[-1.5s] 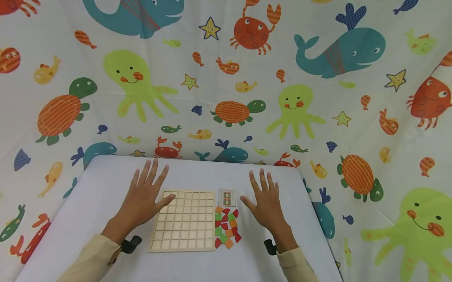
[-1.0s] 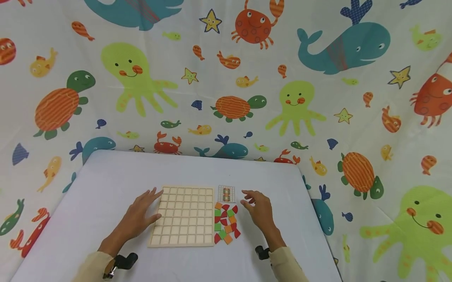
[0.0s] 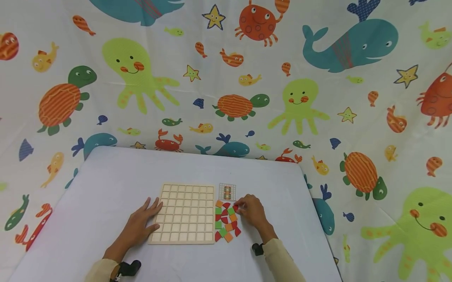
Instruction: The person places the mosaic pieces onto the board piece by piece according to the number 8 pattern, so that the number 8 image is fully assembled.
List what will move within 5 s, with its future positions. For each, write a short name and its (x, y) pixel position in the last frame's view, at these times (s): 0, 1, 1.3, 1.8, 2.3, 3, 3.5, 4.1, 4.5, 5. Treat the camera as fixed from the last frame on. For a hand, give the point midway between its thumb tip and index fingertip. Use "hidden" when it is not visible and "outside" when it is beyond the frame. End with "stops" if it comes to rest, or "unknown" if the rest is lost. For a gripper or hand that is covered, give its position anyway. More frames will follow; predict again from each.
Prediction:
red quarter-circle tile: (236, 207) (225, 196) (213, 196) (192, 195) (182, 194) stops
right hand: (231, 208) (222, 195) (210, 194) (189, 195) (179, 193) (176, 195) (184, 194) (213, 201) stops

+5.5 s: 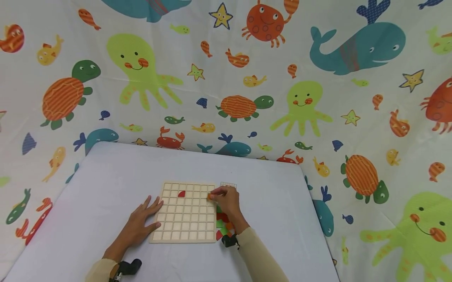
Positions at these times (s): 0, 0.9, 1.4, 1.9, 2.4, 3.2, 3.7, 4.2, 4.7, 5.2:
orange square tile: (210, 197) (190, 194) stops
red quarter-circle tile: (227, 205) (227, 205) (227, 205) (227, 205) (227, 205) (225, 204) (203, 196) (197, 194) stops
right hand: (206, 196) (185, 194) (183, 195) (207, 194) (221, 204) (219, 203) (199, 196) (191, 193) stops

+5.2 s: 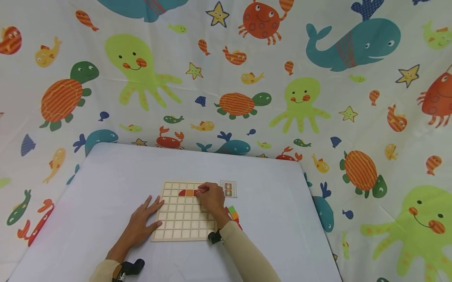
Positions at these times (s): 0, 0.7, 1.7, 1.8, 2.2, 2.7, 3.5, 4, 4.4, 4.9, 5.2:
green square tile: (220, 208) (220, 208) (220, 207) (220, 207) (219, 205) (207, 200) (184, 199) stops
right hand: (193, 191) (216, 199) (215, 207) (215, 207) (215, 204) (202, 198) (180, 196) (178, 197) (177, 197) (183, 195) (204, 194)

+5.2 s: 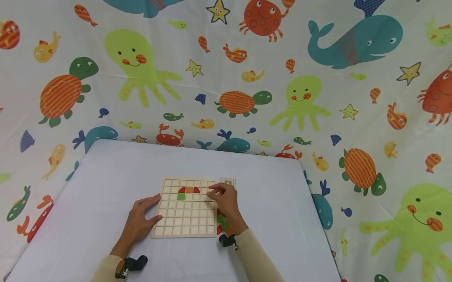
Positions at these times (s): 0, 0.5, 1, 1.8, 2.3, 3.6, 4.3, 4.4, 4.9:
green square tile: (231, 207) (231, 207) (232, 207) (217, 199) (198, 198) stops
right hand: (204, 192) (226, 202) (227, 206) (215, 197) (196, 196) (205, 195) (222, 206) stops

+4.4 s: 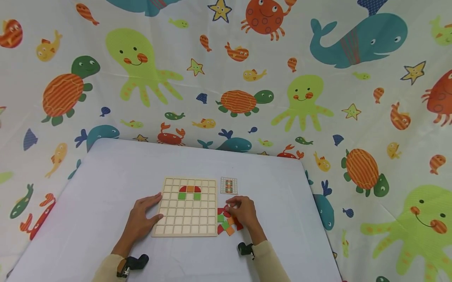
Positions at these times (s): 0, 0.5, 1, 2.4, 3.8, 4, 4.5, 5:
red quarter-circle tile: (227, 208) (226, 209) (224, 202) (210, 197) (181, 203) stops
right hand: (221, 207) (223, 208) (220, 200) (206, 199) (177, 202) (176, 202) (176, 202) (194, 199)

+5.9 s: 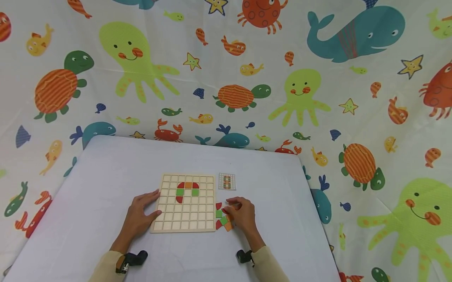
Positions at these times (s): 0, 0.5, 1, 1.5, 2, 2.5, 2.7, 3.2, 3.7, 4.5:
orange square tile: (234, 209) (234, 209) (235, 210) (227, 206) (202, 198) (190, 198) (190, 199) stops
right hand: (222, 205) (230, 209) (230, 210) (224, 205) (198, 198) (186, 197) (186, 198) (184, 198) (184, 198) (215, 201)

